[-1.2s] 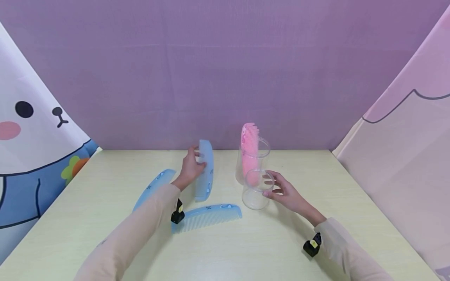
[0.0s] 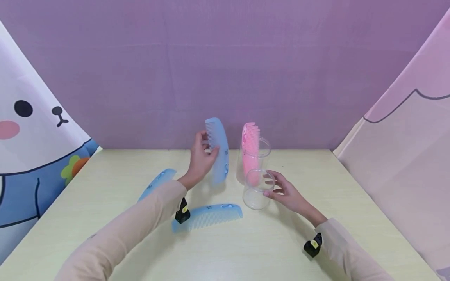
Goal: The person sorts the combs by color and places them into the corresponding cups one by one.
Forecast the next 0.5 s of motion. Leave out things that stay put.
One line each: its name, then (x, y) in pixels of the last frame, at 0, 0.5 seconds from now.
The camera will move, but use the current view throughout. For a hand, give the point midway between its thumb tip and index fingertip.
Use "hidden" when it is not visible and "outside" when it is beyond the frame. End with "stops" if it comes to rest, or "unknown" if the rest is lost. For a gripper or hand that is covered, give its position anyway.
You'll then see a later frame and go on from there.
blue comb: (219, 150) (231, 141)
left hand: (213, 139) (224, 132)

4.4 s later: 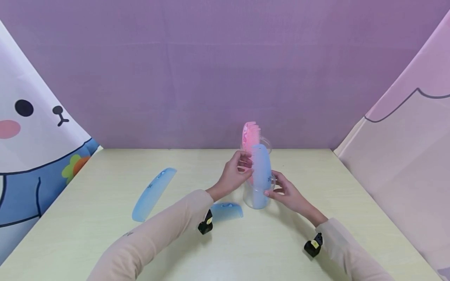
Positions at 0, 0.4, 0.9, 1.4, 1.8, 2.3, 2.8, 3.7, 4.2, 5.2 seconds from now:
blue comb: (216, 212) (216, 212) (216, 212) (216, 212) (208, 218) (207, 218) (206, 216) (206, 203) (211, 190) (229, 146)
left hand: (251, 163) (243, 170) (232, 188) (223, 204) (220, 210) (220, 211) (220, 205) (219, 192) (221, 177) (224, 135)

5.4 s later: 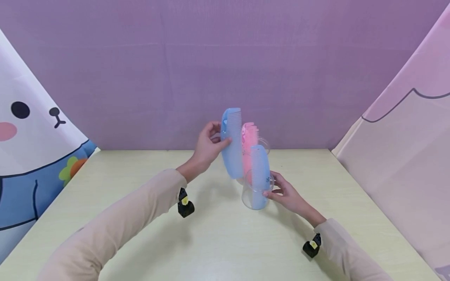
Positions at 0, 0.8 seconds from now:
blue comb: (232, 144) (253, 150)
left hand: (226, 133) (247, 141)

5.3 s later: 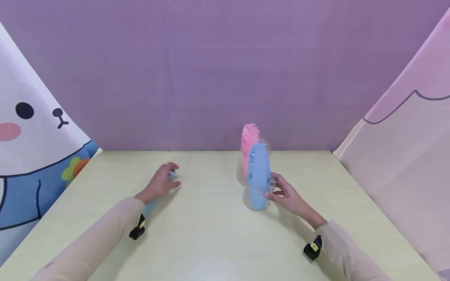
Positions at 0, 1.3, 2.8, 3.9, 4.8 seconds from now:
blue comb: (151, 205) (152, 198) (156, 186) (196, 167) (223, 150)
left hand: (177, 175) (164, 176) (162, 161) (190, 144) (218, 129)

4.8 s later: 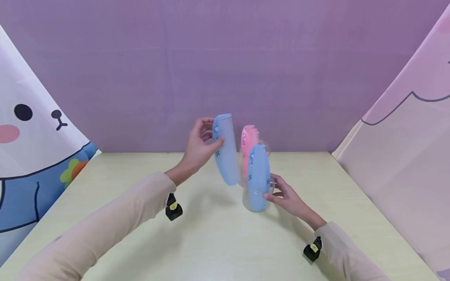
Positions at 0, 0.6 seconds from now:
blue comb: (225, 150) (247, 152)
left hand: (218, 130) (239, 133)

